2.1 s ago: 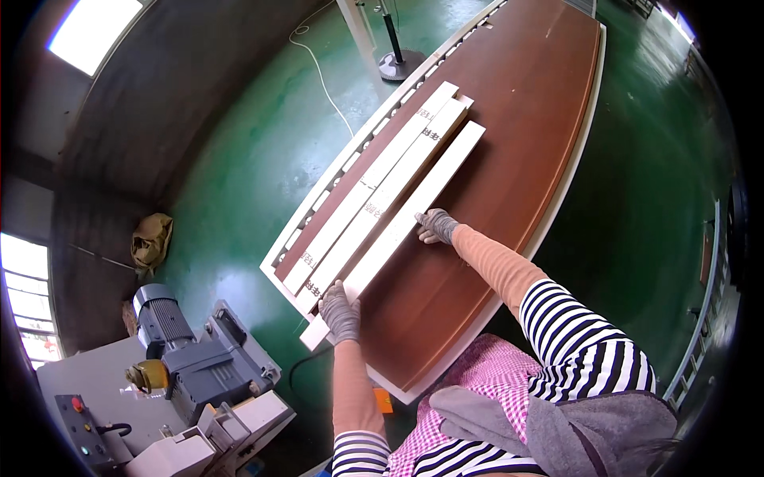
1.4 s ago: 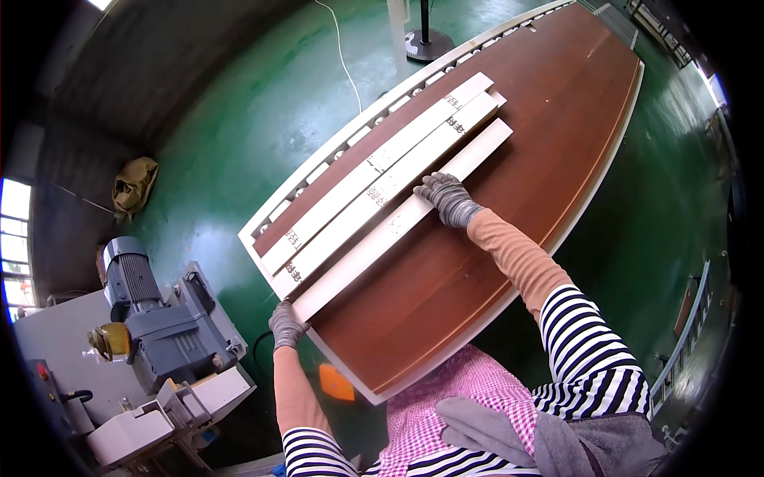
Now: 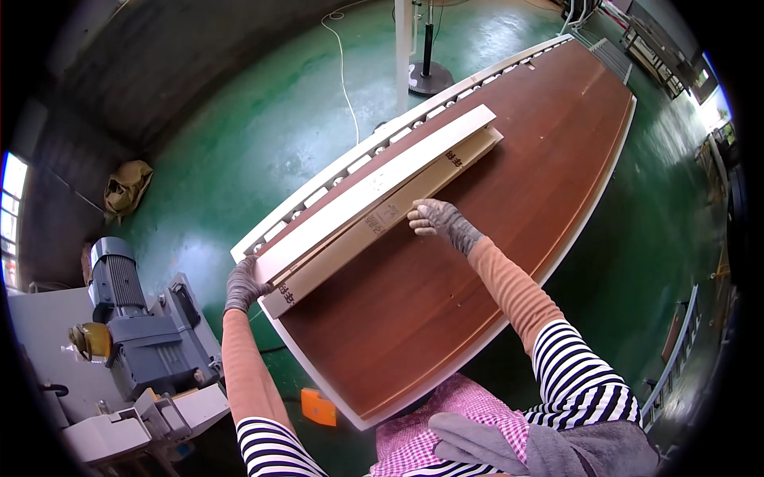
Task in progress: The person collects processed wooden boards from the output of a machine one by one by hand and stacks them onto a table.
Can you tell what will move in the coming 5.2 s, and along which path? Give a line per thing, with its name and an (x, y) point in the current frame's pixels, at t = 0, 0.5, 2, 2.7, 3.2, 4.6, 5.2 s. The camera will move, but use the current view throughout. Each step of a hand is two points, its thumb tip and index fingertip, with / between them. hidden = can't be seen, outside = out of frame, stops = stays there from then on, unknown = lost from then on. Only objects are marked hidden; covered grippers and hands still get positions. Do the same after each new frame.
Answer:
long printed white board: hidden hidden outside (187, 468) (318, 361) (391, 186) (391, 186)
left hand: (270, 286)/(257, 260) (270, 291)/(258, 263) (223, 468)/(193, 472) outside (272, 452)/(226, 427) outside outside
right hand: (418, 204)/(413, 204) (426, 186)/(411, 165) (404, 375)/(392, 358) outside (330, 355)/(324, 355) (430, 308)/(429, 299) (322, 371)/(322, 359)

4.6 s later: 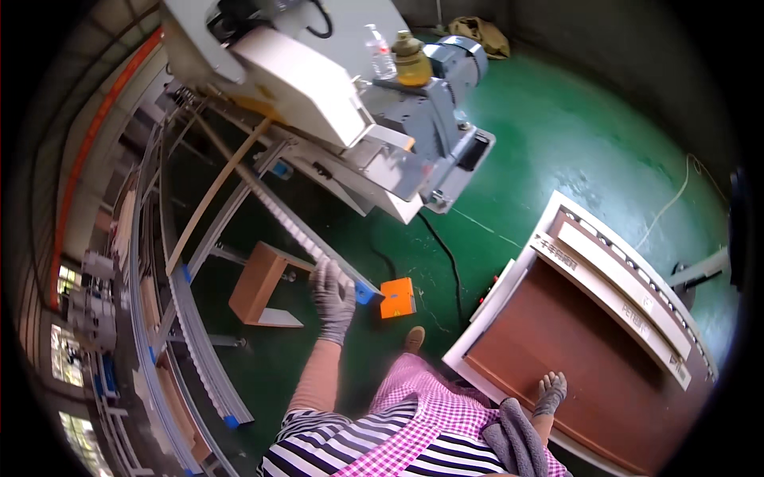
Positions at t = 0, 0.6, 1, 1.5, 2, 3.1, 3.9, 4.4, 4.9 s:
long pale wooden board: (212, 191) (202, 215) (226, 230) (268, 267) (609, 342) (643, 319) (630, 306) (630, 314) (628, 300)
left hand: (357, 291)/(345, 270) (239, 233)/(214, 217) (245, 250)/(232, 234) (249, 325)/(238, 310) (452, 327)/(471, 282) (546, 276)/(550, 242) (526, 252)/(521, 230) (548, 266)/(544, 236) (489, 320)/(492, 304)
right hand: (561, 375)/(564, 371) (510, 312)/(514, 306) (504, 320)/(506, 315) (407, 323)/(408, 313) (542, 322)/(531, 309) (611, 340)/(606, 341) (611, 300)/(607, 313) (623, 316)/(617, 320) (618, 332)/(609, 324)

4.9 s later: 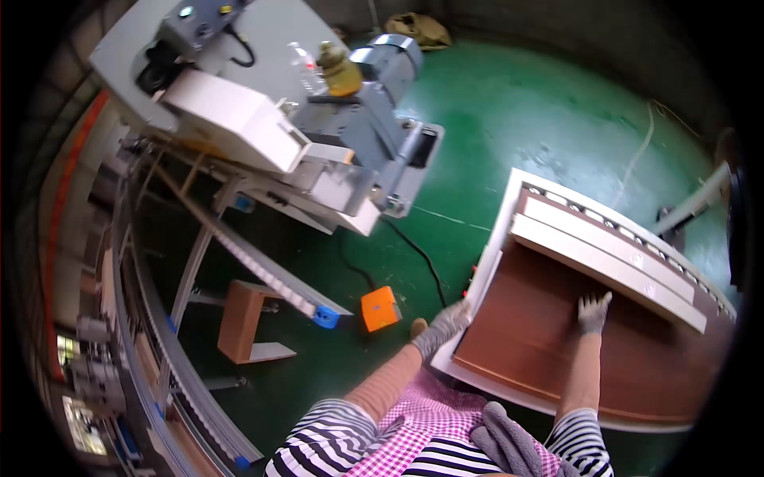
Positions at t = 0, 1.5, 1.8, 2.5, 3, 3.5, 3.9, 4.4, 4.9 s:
short white board: (191, 174) (213, 201) (213, 213) (448, 346) (548, 331) (553, 337) stops
left hand: (463, 316)/(462, 297) (225, 218)/(205, 208) (229, 239)/(221, 233) (399, 354)/(398, 315) (322, 334)/(300, 308) (240, 284)/(218, 270) (250, 255)/(231, 243) (259, 257)/(242, 243) (220, 239)/(195, 234)
right hand: (607, 291)/(595, 284) (519, 333)/(518, 331) (512, 341)/(513, 338) (466, 339)/(463, 315) (543, 345)/(560, 309) (488, 342)/(495, 324) (250, 330)/(229, 321) (178, 383)/(157, 362) (442, 389)/(452, 381)

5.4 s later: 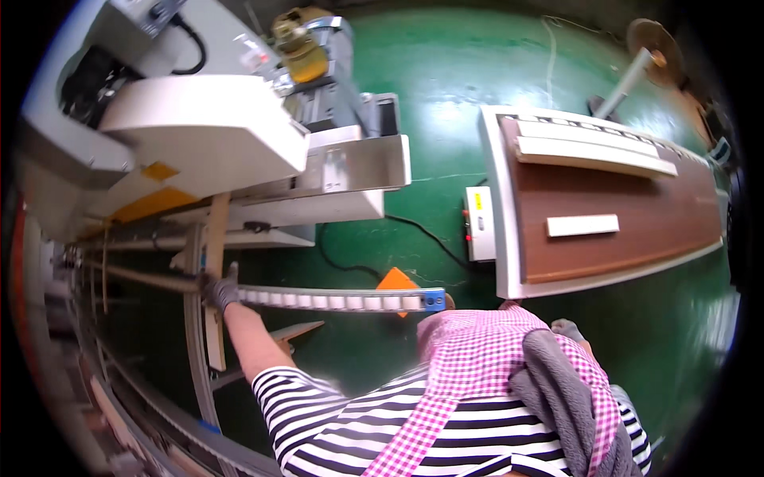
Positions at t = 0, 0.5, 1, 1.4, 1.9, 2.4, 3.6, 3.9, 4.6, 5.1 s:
medium plain white board: (215, 280) (243, 293) (449, 327) (637, 296) (643, 252) (630, 238) (574, 223) stops
medium printed white board: (105, 272) (105, 272) (105, 272) (105, 272) (105, 272) (105, 272) (105, 272) (198, 304) (288, 278) (572, 220)
left hand: (234, 264)/(203, 273) (256, 308)/(234, 302) (403, 392)/(391, 373) (462, 382)/(463, 368) (491, 358)/(491, 349) (564, 286)/(544, 269) (325, 288)/(290, 285) (245, 270)/(205, 278) (297, 295)/(271, 293) (507, 270)/(485, 241)
right hand: (553, 330)/(552, 328) (545, 301)/(544, 296) (512, 260)/(471, 225) (533, 240)/(506, 246) (560, 196)/(533, 216) (600, 248)/(608, 207) (582, 236)/(583, 201) (560, 246)/(566, 217) (535, 250)/(532, 231) (528, 259)/(517, 214)

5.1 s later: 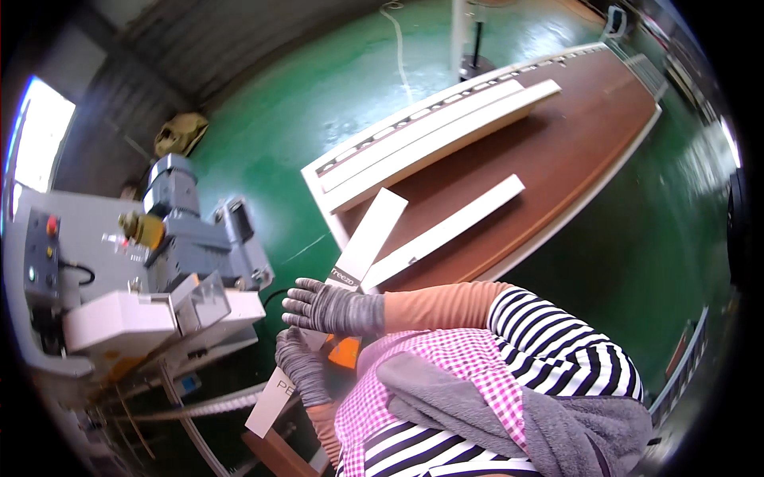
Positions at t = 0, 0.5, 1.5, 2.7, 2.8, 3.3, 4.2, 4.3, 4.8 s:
medium printed white board: (328, 304) (454, 222) (436, 231) (446, 227) stops
medium printed white board: hidden hidden hidden (166, 429) (170, 421) (195, 412) (328, 373) (331, 372) (355, 351)
left hand: (333, 344)/(299, 330) (398, 302)/(370, 272) (377, 330)/(356, 315) (186, 396)/(169, 409) (184, 394)/(167, 407) (208, 395)/(197, 398) (328, 439)/(345, 430) (328, 438)/(345, 430) (335, 423)/(351, 416)
right hand: (331, 337)/(290, 313) (454, 243)/(439, 220) (456, 223)/(444, 217) (398, 280)/(384, 264) (398, 286)/(384, 270) (381, 300)/(369, 287) (326, 317)/(310, 305) (329, 315)/(313, 304) (355, 291)/(341, 285)

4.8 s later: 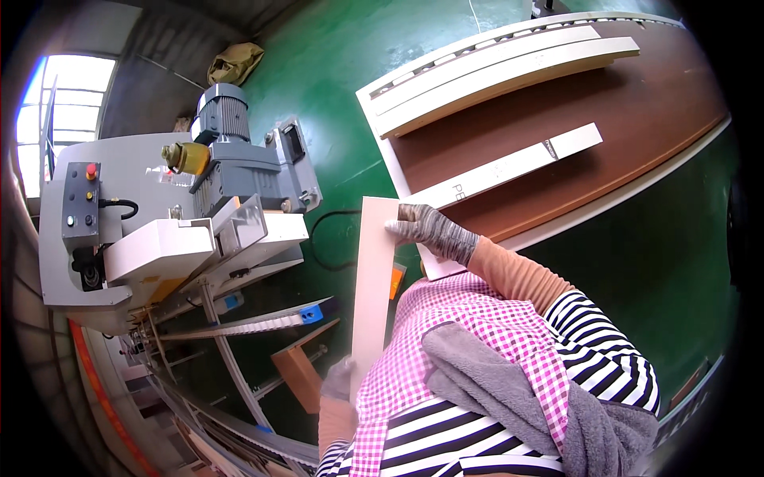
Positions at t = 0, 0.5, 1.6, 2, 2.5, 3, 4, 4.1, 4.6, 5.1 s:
medium printed white board: (372, 292) (391, 279) (498, 164) (496, 173) (497, 169) (479, 181) stops
wide pale wooden board: hidden hidden hidden (149, 359) (149, 359) (149, 359) (149, 359) (149, 359) (149, 359) (179, 338)
left hand: (350, 360)/(368, 355) (361, 342)/(377, 340) (466, 198)/(451, 163) (446, 186)/(447, 180) (460, 214)/(445, 168) (309, 304)/(288, 299) (252, 352)/(244, 367) (252, 360)/(252, 373) (240, 369)/(249, 381) (247, 367)/(252, 361)
right hand: (388, 225)/(377, 216) (412, 204)/(406, 205) (532, 173)/(524, 139) (537, 175)/(528, 148) (547, 171)/(534, 133) (441, 195)/(431, 171) (388, 253)/(377, 243) (387, 255)/(377, 244) (378, 259)/(369, 248) (364, 259)/(358, 247)

